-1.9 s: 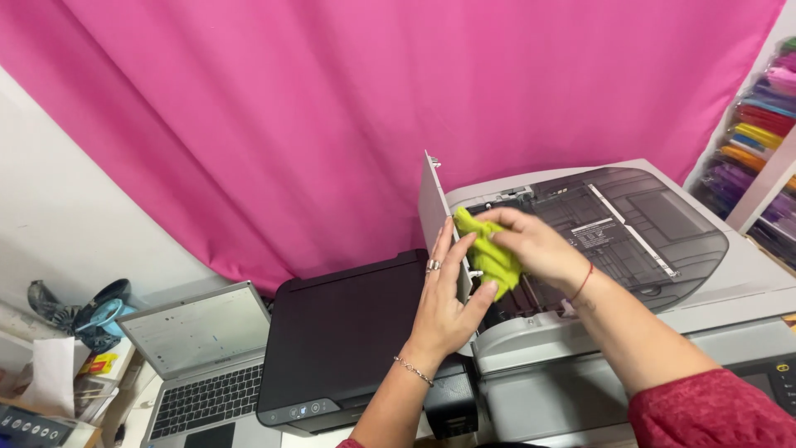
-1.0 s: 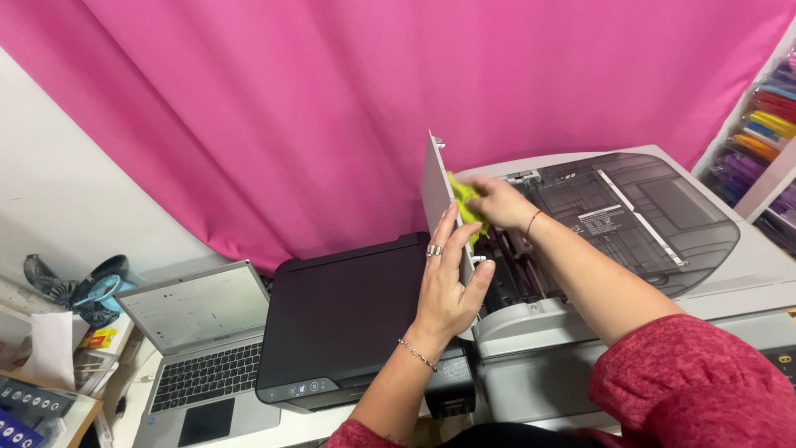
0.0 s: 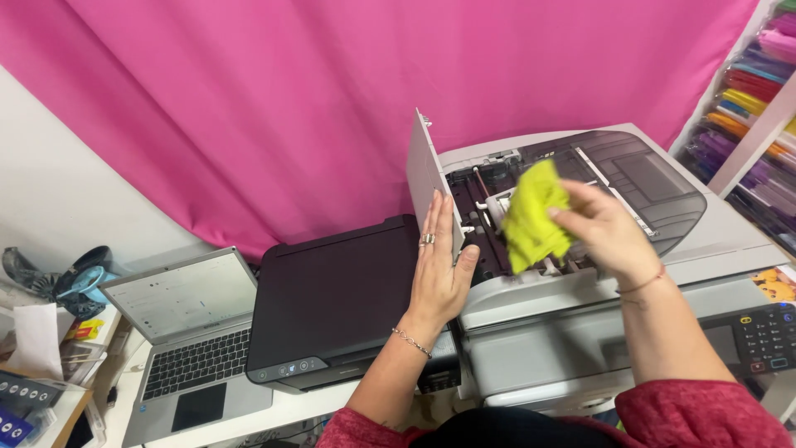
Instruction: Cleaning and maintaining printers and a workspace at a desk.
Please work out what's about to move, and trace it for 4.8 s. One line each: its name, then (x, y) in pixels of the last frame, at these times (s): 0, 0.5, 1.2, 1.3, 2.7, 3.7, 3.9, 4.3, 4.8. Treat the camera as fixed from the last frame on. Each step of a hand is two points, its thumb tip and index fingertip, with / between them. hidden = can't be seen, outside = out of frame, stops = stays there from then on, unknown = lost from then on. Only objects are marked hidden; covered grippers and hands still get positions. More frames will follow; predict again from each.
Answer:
yellow-green cleaning cloth: (535, 217) (548, 260) (665, 240) (660, 241) (515, 222) (505, 239) (486, 189) (487, 166) (481, 277)
light grey document feeder cover: (432, 184) (437, 181) (497, 219) (497, 220) (486, 221) stops
left hand: (478, 247)/(450, 197) (487, 243)/(463, 196) (569, 280)/(573, 248) (571, 283)/(572, 251) (523, 303)/(502, 244) (470, 247)/(463, 230) (429, 224)/(430, 214) (422, 228)/(428, 223) (436, 233)/(446, 221)
right hand: (551, 215)/(547, 185) (543, 303)/(515, 280) (670, 277)/(652, 251) (666, 280)/(648, 253) (529, 242)/(524, 240) (488, 263)/(490, 239) (466, 206)/(468, 185) (455, 179)/(458, 161) (459, 317)/(454, 304)

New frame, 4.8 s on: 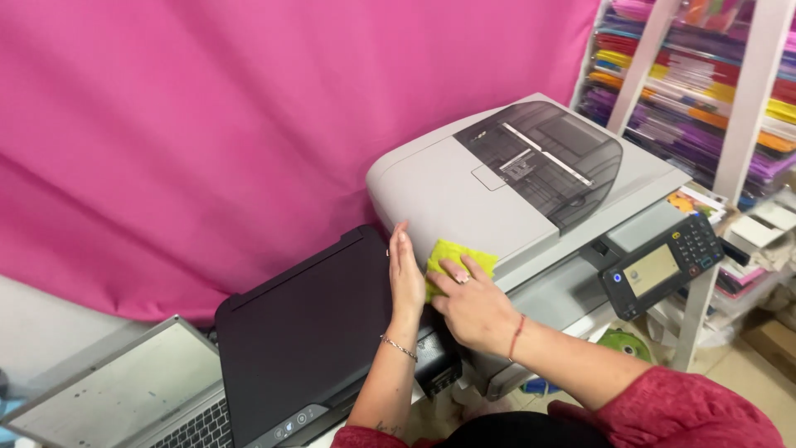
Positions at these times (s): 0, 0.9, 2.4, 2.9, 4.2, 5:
yellow-green cleaning cloth: (456, 265) (584, 191) (552, 144) (582, 103) (541, 94) hidden
smoky translucent document tray: (545, 159) (545, 159) (545, 159) (538, 133) (543, 111) (564, 98)
left hand: (402, 235)/(406, 221) (573, 262)/(540, 222) (591, 216)/(559, 188) (581, 197)/(566, 170) (587, 179)/(571, 146) (596, 183)/(567, 151)
right hand: (448, 310)/(439, 300) (583, 221)/(564, 196) (573, 147)/(550, 151) (584, 136)/(569, 121) (528, 94)/(520, 75) (516, 177)/(507, 176)

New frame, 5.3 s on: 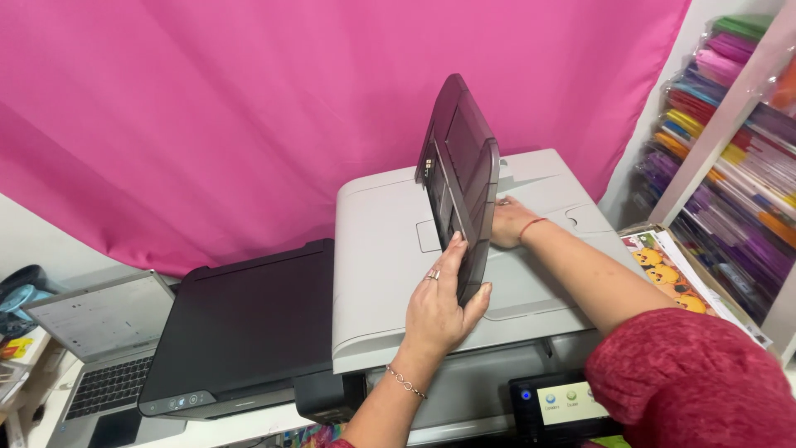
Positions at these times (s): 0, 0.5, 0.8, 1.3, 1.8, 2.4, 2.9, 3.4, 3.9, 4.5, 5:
yellow-green cleaning cloth: hidden (560, 179) (527, 163) (536, 148) (586, 206) (493, 298) (650, 262) (533, 266) (614, 236) (562, 265) (511, 293)
right hand: (496, 222)/(487, 215) (561, 195)/(550, 190) (527, 177)/(519, 167) (540, 158)/(536, 144) (590, 216)/(594, 219) (486, 324)/(481, 317) (668, 273)/(651, 262) (516, 291)/(502, 276) (616, 249)/(610, 235) (483, 285)/(475, 279) (531, 291)/(518, 293)

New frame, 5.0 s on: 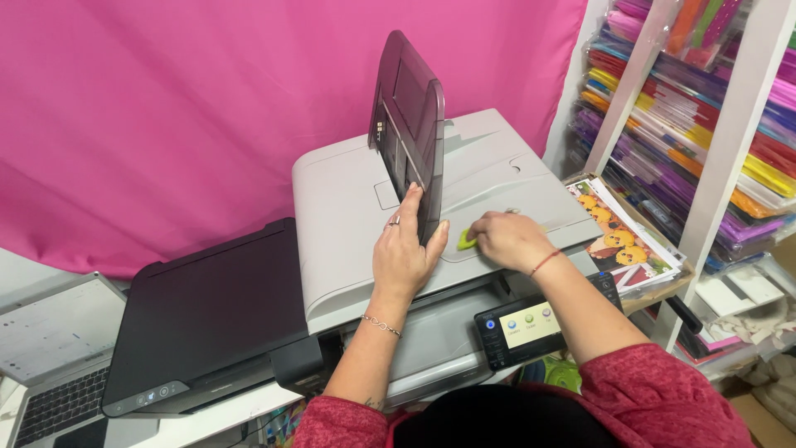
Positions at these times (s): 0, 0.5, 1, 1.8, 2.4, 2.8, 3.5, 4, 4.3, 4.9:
yellow-green cleaning cloth: (468, 240) (494, 252) (578, 224) (454, 284) (290, 331) (354, 361) (360, 350) (491, 293) (364, 331) (427, 325)
smoky translucent document tray: (410, 133) (435, 147) (455, 173) (453, 180) stops
left hand: (447, 223)/(420, 188) (463, 229)/(443, 194) (473, 246)/(461, 213) (343, 274)/(339, 252) (269, 318)/(294, 296) (305, 345)/(293, 318) (351, 392)/(342, 358) (359, 407)/(344, 365) (351, 403)/(331, 356) (342, 422)/(335, 371)
right hand: (484, 235)/(474, 240) (494, 286)/(470, 261) (587, 251)/(576, 223) (447, 315)/(431, 290) (277, 356)/(265, 344) (363, 386)/(343, 372) (341, 391)/(333, 374) (448, 295)/(462, 299) (343, 354)/(340, 337) (404, 338)/(408, 316)

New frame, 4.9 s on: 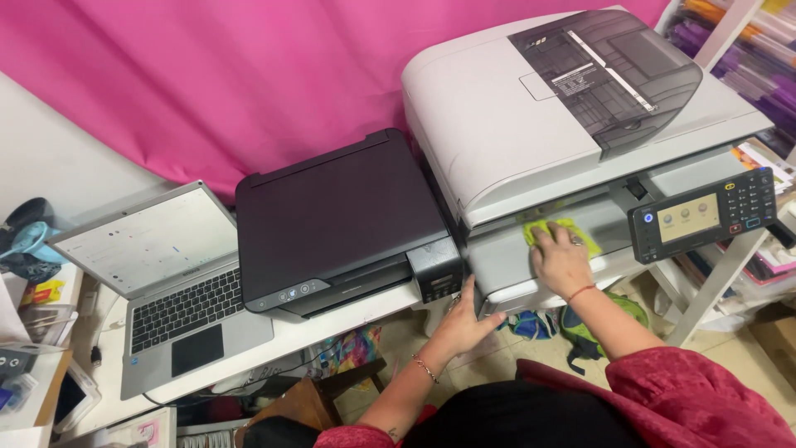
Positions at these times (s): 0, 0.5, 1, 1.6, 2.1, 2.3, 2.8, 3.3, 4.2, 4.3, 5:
yellow-green cleaning cloth: (557, 234) (489, 258) (600, 266) (559, 277) (639, 260) (671, 260) outside (689, 231) (733, 250) (733, 246) (689, 208)
left hand: (506, 315)/(473, 276) (493, 333)/(474, 329) (494, 323)/(491, 320) (557, 301)/(553, 293) (610, 281)/(610, 267) (644, 262)/(629, 249) (652, 244)/(634, 230) (648, 238)/(632, 231) (650, 226)/(636, 224) (652, 226)/(635, 221) (623, 234)/(620, 231)
right hand: (532, 247)/(533, 227) (473, 288)/(467, 281) (596, 278)/(595, 281) (548, 305)/(545, 297) (658, 275)/(655, 263) (682, 272)/(679, 258) outside (708, 256)/(683, 224) (756, 268)/(723, 244) (756, 265)/(727, 240) (712, 217)/(682, 191)

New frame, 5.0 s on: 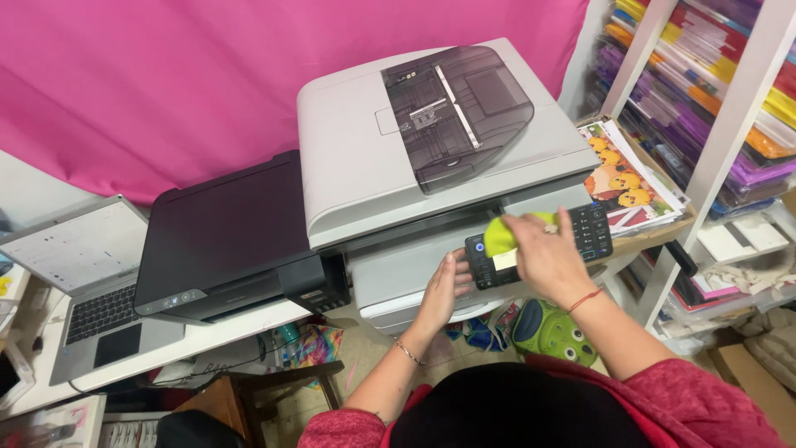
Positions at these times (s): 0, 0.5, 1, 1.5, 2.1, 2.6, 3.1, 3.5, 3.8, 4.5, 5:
yellow-green cleaning cloth: (510, 233) (464, 251) (587, 258) (603, 200) (588, 274) (454, 292) (351, 335) (439, 326) (444, 332) (475, 423) outside
printer paper drawer: hidden hidden hidden hidden hidden (423, 319) (423, 319) (423, 319) (423, 314) (443, 374) (477, 402)
left hand: (447, 255)/(464, 250) (430, 251)/(442, 243) (447, 248)/(463, 243) (459, 248)/(473, 241) (448, 255)/(466, 253) (362, 295)/(373, 288) (333, 326)/(329, 315) (342, 330)/(342, 318) (348, 335)/(352, 326) (414, 392)/(416, 380) (432, 427)/(436, 420)
right hand: (527, 242)/(506, 216) (470, 279)/(446, 256) (587, 274)/(567, 268) (612, 207)/(610, 182) (604, 274)/(598, 264) (469, 305)/(455, 287) (361, 342)/(349, 338) (449, 332)/(446, 317) (453, 336)/(450, 324) (486, 418)/(479, 408) outside

